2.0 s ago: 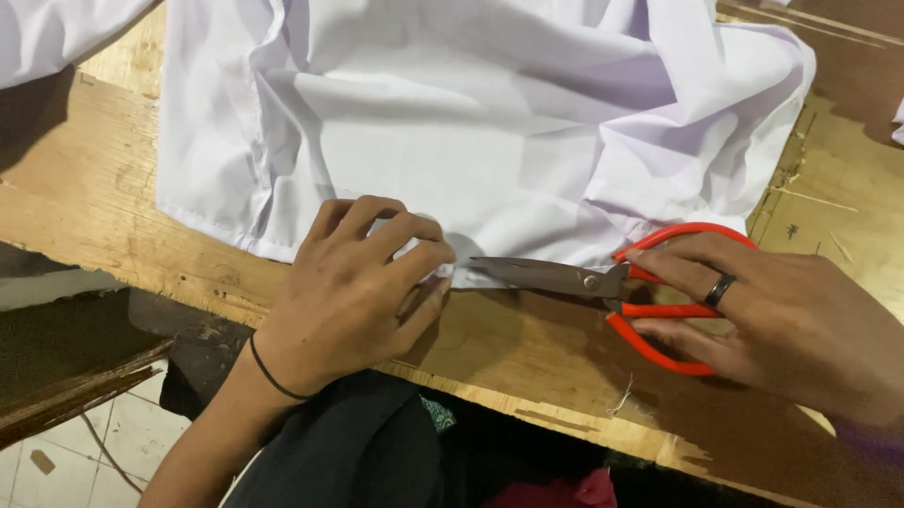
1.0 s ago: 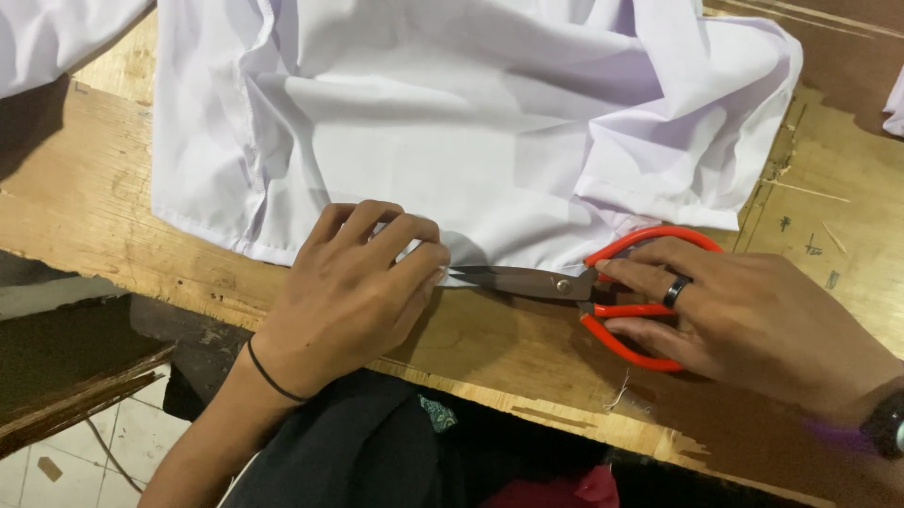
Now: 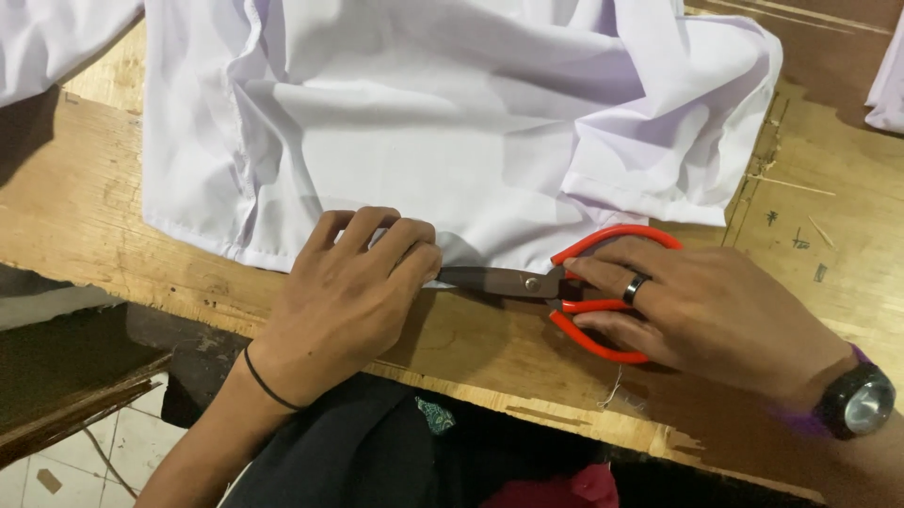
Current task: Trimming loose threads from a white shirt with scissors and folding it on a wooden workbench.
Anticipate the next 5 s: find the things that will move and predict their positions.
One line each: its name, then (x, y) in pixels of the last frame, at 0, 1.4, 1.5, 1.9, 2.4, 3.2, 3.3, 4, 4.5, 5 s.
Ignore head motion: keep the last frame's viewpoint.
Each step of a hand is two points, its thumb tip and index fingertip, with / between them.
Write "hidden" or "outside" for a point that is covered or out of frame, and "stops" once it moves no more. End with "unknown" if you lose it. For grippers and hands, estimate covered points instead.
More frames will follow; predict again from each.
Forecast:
red-handled scissors: (554, 286) hidden hidden (833, 252) (806, 250) stops
white short-sleeved shirt: (438, 124) (391, 32) (391, 32) (340, 43) (344, 77) (361, 123) (361, 123) (400, 150) (404, 155) (396, 165)
left hand: (401, 254)/(422, 261) (77, 249)/(96, 232) (93, 189)/(103, 183) (77, 182)/(86, 195) (87, 220)/(10, 200) (118, 217)/outside (226, 105)/outside (492, 28)/outside (486, 12)/outside (467, 7)/outside

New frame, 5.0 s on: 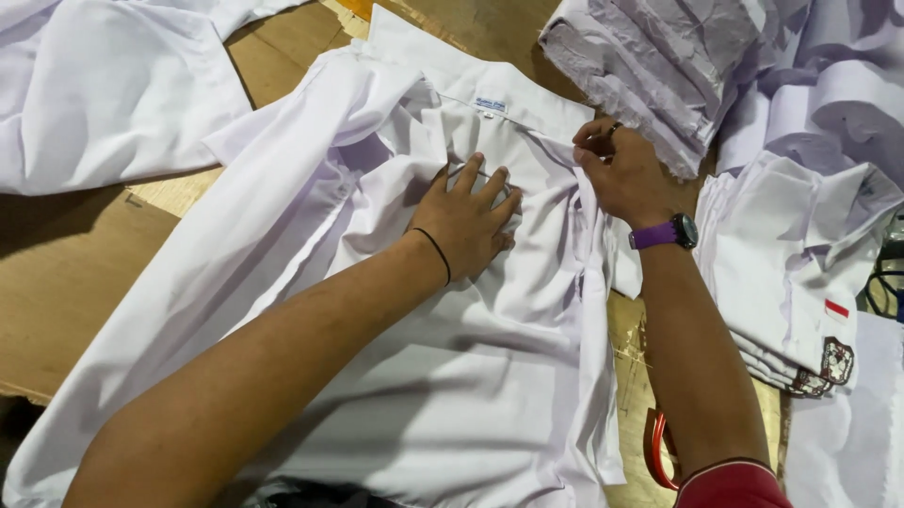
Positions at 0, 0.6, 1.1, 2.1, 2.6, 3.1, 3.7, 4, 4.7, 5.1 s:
white short-sleeved shirt: (417, 310) (407, 307) (430, 291) (485, 292) (551, 307) (507, 291) (520, 317) (532, 319) (540, 325) (540, 306)
left hand: (510, 232)/(517, 193) (502, 234)/(520, 191) (269, 127)/(254, 85) (239, 238)/(206, 220) (413, 434)/(421, 339) (388, 430)/(407, 342) (402, 389)/(336, 326) (357, 392)/(348, 371) (420, 422)/(436, 392) outside/(458, 485)
right hand: (578, 154)/(575, 140) (691, 127)/(712, 121) (644, 239)/(660, 248) (672, 217)/(695, 187) (412, 87)/(428, 68) (388, 79)/(413, 103) (484, 49)/(468, 55) (512, 73)/(510, 75) (467, 55)/(478, 87) (574, 67)/(563, 65)

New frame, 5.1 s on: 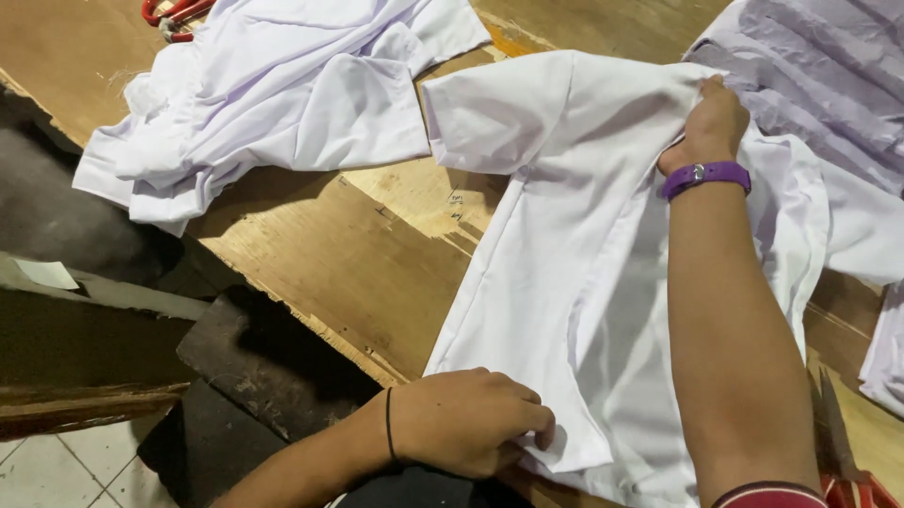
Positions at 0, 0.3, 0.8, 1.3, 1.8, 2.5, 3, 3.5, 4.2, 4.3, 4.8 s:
white short-sleeved shirt: (636, 275) (644, 289) (649, 296) (641, 298) (637, 289) stops
left hand: (515, 455)/(538, 444) (466, 280)/(471, 224) (459, 127)/(435, 134) (375, 119)/(373, 118) (404, 138)/(384, 115) (406, 138)/(386, 117) (406, 138)/(386, 118) stops
right hand: (709, 79)/(697, 78) (731, 106)/(758, 84) (796, 331)/(823, 307) (727, 346)/(739, 302) (723, 352)/(735, 307) stops

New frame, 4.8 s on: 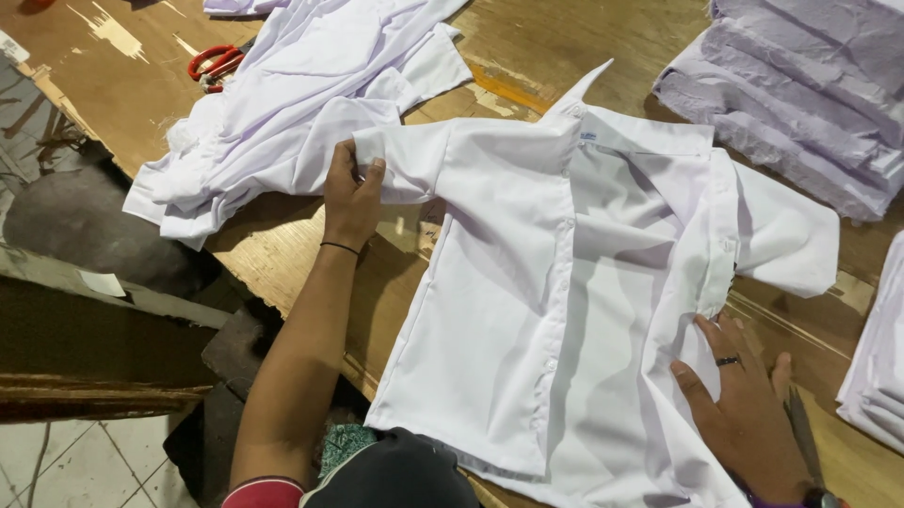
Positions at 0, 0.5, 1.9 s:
left hand: (378, 160)/(371, 148) (377, 156)/(369, 148) (464, 318)/(457, 274)

